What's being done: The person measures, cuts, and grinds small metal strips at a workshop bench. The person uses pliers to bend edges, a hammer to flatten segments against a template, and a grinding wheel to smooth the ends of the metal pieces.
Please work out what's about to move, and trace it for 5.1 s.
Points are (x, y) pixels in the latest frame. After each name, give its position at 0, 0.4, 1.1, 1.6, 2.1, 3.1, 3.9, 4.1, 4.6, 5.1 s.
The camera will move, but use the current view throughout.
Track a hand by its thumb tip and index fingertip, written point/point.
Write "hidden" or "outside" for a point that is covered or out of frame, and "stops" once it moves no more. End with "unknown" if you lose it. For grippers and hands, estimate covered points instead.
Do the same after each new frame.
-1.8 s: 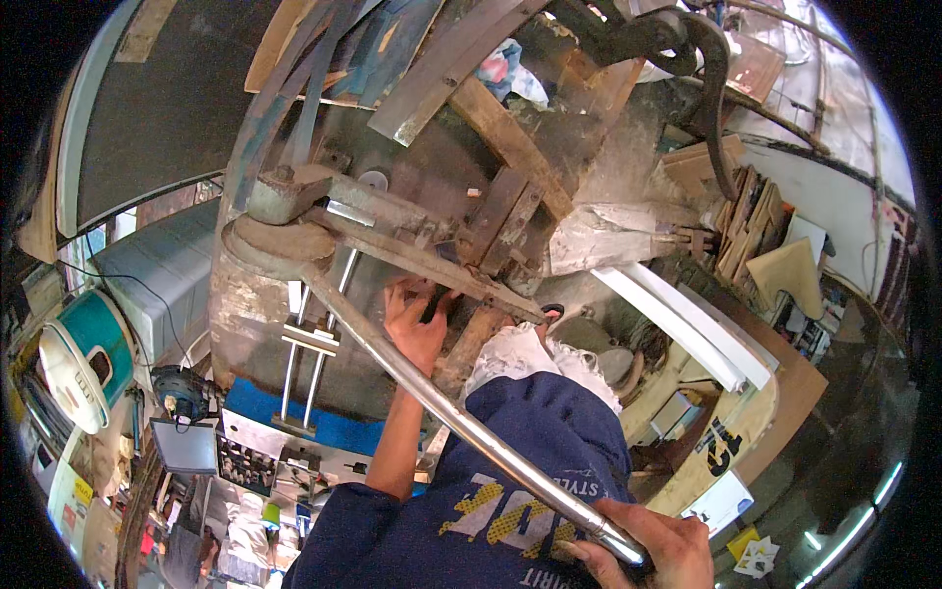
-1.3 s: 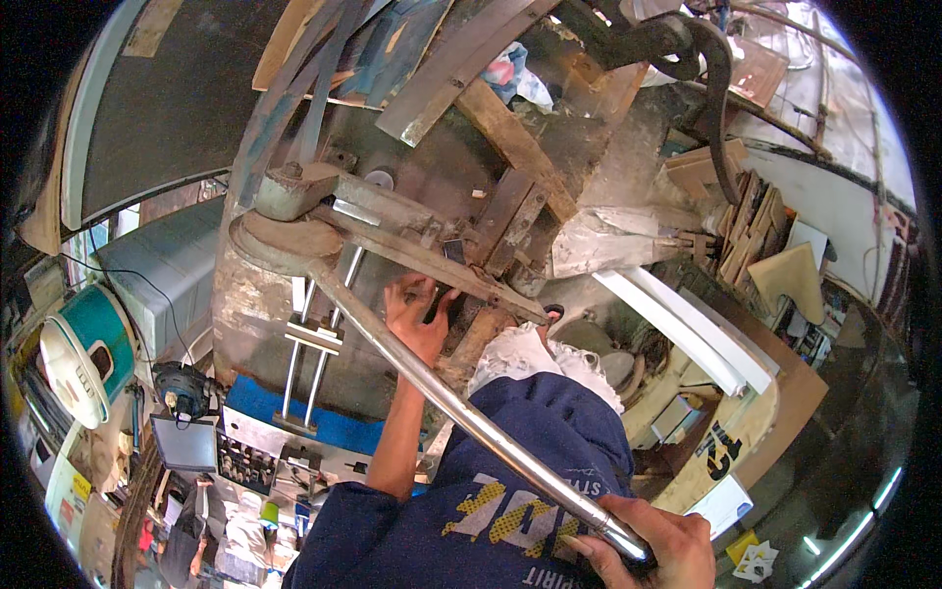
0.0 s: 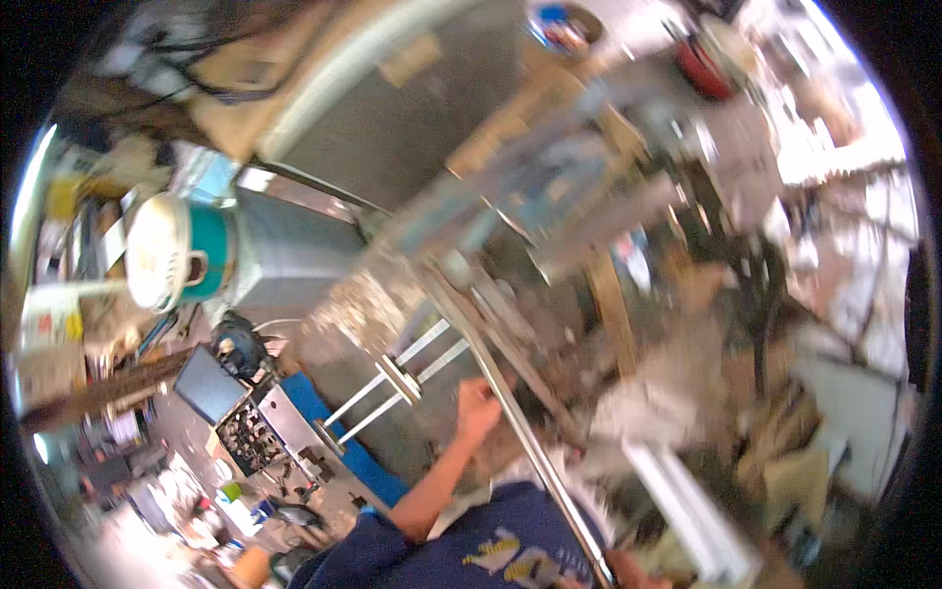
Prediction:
metal cutter lever handle: (523, 427) (517, 476) (521, 459) (522, 436) (530, 424) (556, 427) stops
small dark steel strip: hidden (500, 403) (503, 407) hidden hidden hidden hidden (439, 458) outside outside
short steel strip offcut: hidden hidden hidden hidden hidden hidden hidden (622, 324) outside outside
left hand: (503, 393)/(503, 388) (502, 403)/(504, 392) (505, 411)/(509, 397) (514, 407)/(490, 370) (512, 396)/(494, 367) (518, 376)/(512, 363) (491, 373)/(461, 362) (441, 473)/(402, 479) outside outside
right hand: (575, 582)/(597, 554) outside/(586, 563) (580, 571)/(593, 570) (589, 534)/(599, 524) (588, 503)/(593, 488) (556, 336)/(543, 326) (533, 326)/(529, 299) (615, 352)/(615, 338) outside outside

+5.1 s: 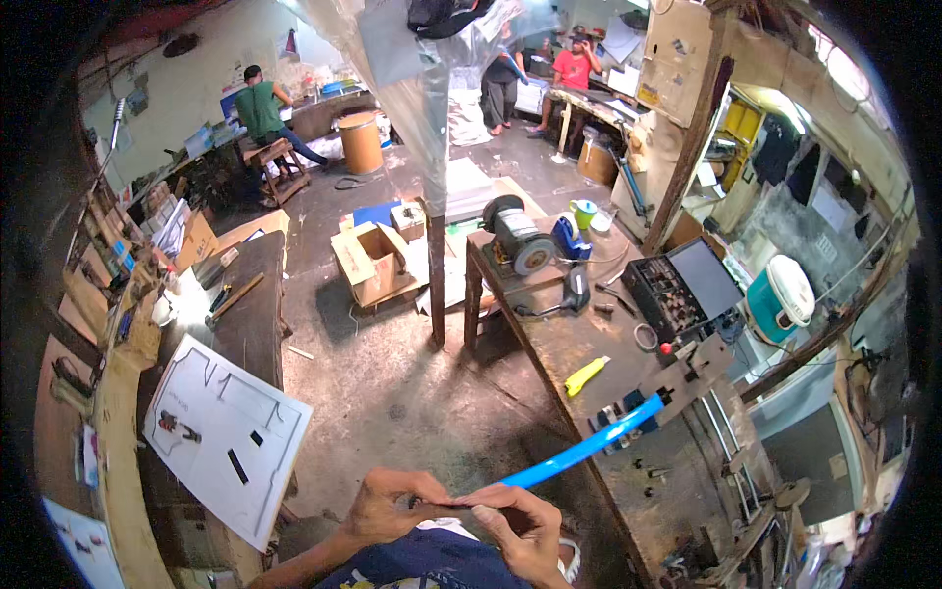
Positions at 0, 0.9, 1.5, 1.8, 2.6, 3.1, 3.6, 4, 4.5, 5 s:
small dark steel strip: (446, 505) hidden hidden hidden hidden (249, 397) (300, 422) (295, 465) (223, 383) (223, 383)
short steel strip offcut: (471, 507) (457, 361) (455, 333) hidden hidden hidden hidden hidden hidden hidden
white block mallet with black taped grip: (221, 297) (221, 297) (221, 297) (221, 297) (221, 297) (221, 297) (224, 263) (233, 309) (237, 323) (238, 324)
white die template board: (224, 437) (224, 437) (224, 437) (224, 437) (224, 437) (224, 437) (223, 419) (215, 415) stops
left hand: (455, 512)/(453, 503) (269, 432)/(263, 434) (314, 516)/(308, 518) (269, 468)/(266, 473) (308, 459)/(311, 466) (274, 410)/(266, 412) (323, 419)/(320, 424) (316, 460)/(317, 465) (241, 395)/(232, 392) (241, 395)/(233, 390)
right hand: (480, 514)/(474, 504) (291, 318)/(294, 334) (453, 357)/(463, 358) (414, 355)/(423, 357) (251, 297)/(251, 297) (218, 283)/(220, 274) (218, 280)/(226, 277) (245, 305)/(228, 297) (249, 323)/(232, 312) (250, 323)/(235, 312)

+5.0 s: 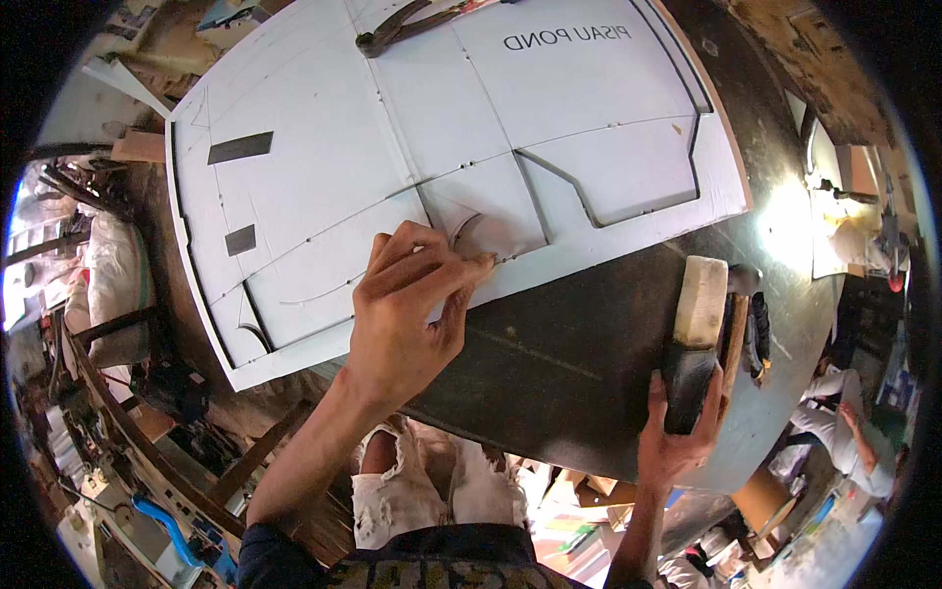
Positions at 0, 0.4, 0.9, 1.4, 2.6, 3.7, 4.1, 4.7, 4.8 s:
small dark steel strip: (506, 258) (503, 263) (600, 312) stops
white block mallet with black taped grip: (695, 343) (593, 309) (567, 307) (605, 371) (700, 370) outside (672, 446) (685, 424) (708, 396)
white die template board: (442, 162) (442, 162) (442, 162) (421, 173) (422, 171) (432, 229) (435, 229) stops
left hand: (466, 276)/(485, 264) (466, 276)/(483, 239) (435, 324)/(351, 234) (235, 375)/(235, 355) (239, 373)/(248, 354) (361, 470)/(367, 445) stops
right hand: (659, 385)/(718, 365) (556, 383)/(634, 316) (553, 380)/(627, 312) (566, 409)/(603, 361) (545, 384)/(622, 314) (788, 588)/(845, 547) (747, 433)/(770, 374) (754, 400)/(779, 376) (755, 349)/(760, 331)

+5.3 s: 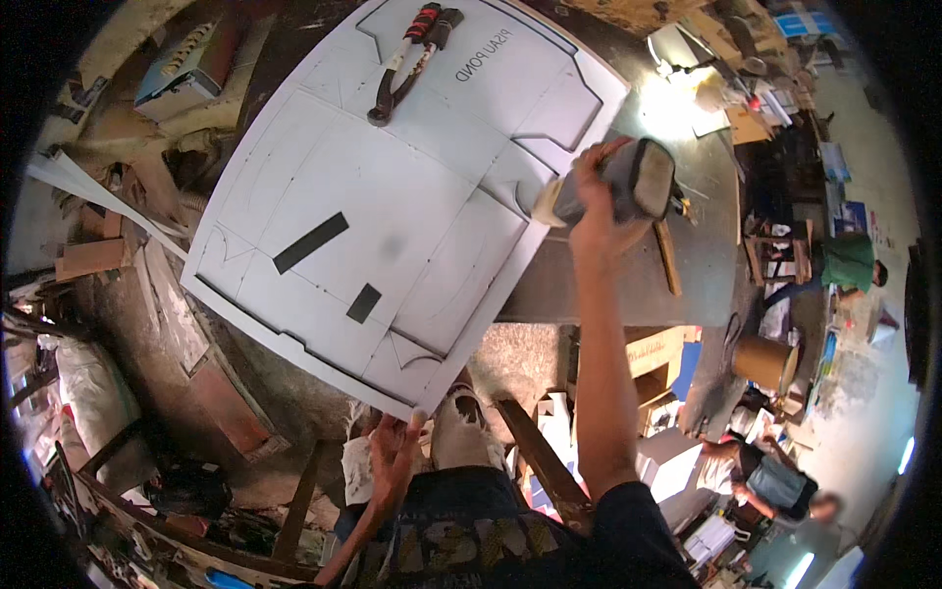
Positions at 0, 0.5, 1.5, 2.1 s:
white block mallet with black taped grip: (603, 188) (628, 169) (694, 199) (694, 199)
white die template board: (403, 203) (403, 197) (478, 128) (478, 128)
left hand: (421, 419)/(414, 400) (421, 421)/(416, 402) (549, 232)/(538, 173) (283, 253)/(251, 245)
right hand: (644, 171)/(647, 153) (789, 208)/(768, 148) (578, 221)/(590, 190) (567, 241)/(570, 225)

